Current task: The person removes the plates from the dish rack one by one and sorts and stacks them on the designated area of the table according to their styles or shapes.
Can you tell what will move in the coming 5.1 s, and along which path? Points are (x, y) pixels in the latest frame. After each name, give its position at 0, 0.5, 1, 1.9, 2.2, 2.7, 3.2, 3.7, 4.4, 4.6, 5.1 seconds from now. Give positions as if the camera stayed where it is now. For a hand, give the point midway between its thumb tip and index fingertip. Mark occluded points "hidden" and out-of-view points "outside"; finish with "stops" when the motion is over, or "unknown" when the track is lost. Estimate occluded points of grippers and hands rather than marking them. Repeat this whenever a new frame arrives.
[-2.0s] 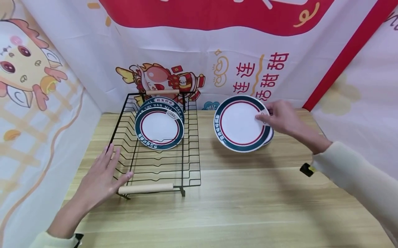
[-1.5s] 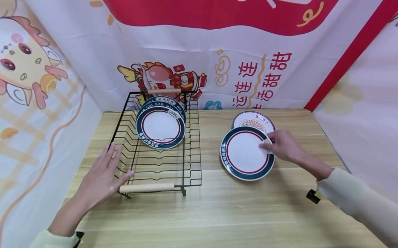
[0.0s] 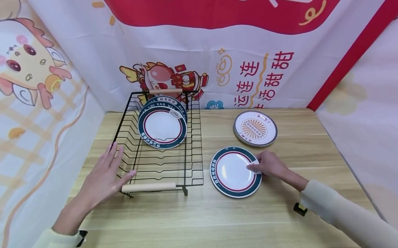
teal-rimmed plate with red ring: (162, 127) (162, 127) (162, 127) (162, 127) (162, 127) (162, 127) (162, 128) (162, 127) (163, 116) (165, 110) (180, 99)
right hand: (247, 168) (248, 169) (249, 154) (197, 109) (182, 110) (171, 117) (167, 119) (170, 120) (173, 111) (177, 105) (194, 100)

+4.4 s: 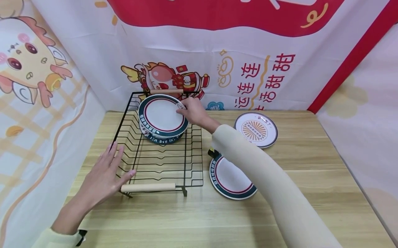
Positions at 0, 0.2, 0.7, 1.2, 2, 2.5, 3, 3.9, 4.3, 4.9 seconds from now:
teal-rimmed plate with red ring: (164, 116) (166, 110) (181, 99) (206, 101) (245, 128) (252, 151) (252, 164) (248, 170) (242, 171) (236, 172)
right hand: (174, 111) (177, 106) (195, 100) (221, 103) (258, 128) (264, 149) (263, 161) (260, 170) (254, 173) (248, 175)

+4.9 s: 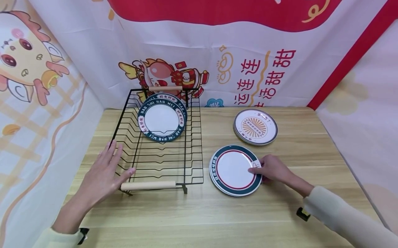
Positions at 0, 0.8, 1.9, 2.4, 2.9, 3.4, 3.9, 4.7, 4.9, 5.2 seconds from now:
teal-rimmed plate with white lettering: (162, 119) (162, 119) (162, 119) (162, 119) (162, 119) (161, 120) (160, 119) (162, 104) (166, 99) (179, 93)
right hand: (249, 172) (248, 158) (185, 112) (166, 103) (161, 105) (165, 111) (166, 112) (174, 99) (181, 98) (194, 94)

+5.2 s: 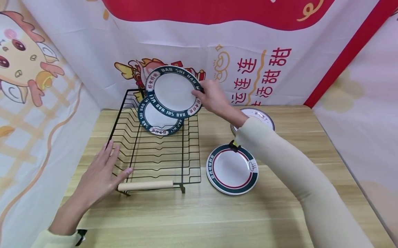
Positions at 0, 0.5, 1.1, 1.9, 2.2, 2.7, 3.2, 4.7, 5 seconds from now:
teal-rimmed plate with white lettering: (174, 92) (204, 95) (245, 112) (289, 147) (295, 161) (293, 167) (289, 168) stops
right hand: (190, 94) (219, 98) (259, 118) (301, 155) (306, 168) (304, 175) (301, 178) (256, 133) (227, 124)

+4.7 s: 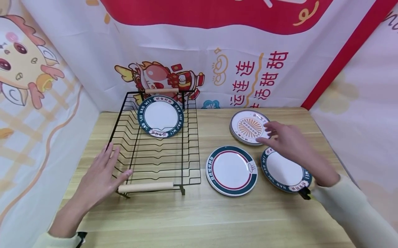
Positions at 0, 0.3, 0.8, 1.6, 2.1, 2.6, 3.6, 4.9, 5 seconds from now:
teal-rimmed plate with white lettering: (160, 116) (160, 116) (160, 116) (160, 116) (160, 117) (159, 116) (166, 103) (218, 98) (225, 102)
right hand: (255, 134) (227, 125) (190, 117) (172, 109) (169, 110) (170, 111) (179, 101) (232, 103) (239, 107)

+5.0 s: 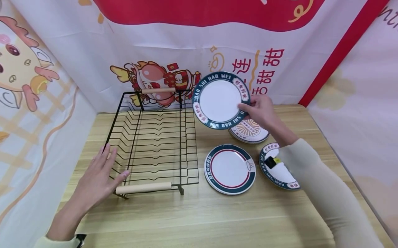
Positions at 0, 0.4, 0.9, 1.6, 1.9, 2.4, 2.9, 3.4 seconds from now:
teal-rimmed plate with white lettering: (221, 101) (254, 119) (282, 144) (289, 164) (288, 166) stops
right hand: (236, 105) (268, 125) (295, 151) (303, 171) (303, 173) (300, 169) (299, 169) (303, 164)

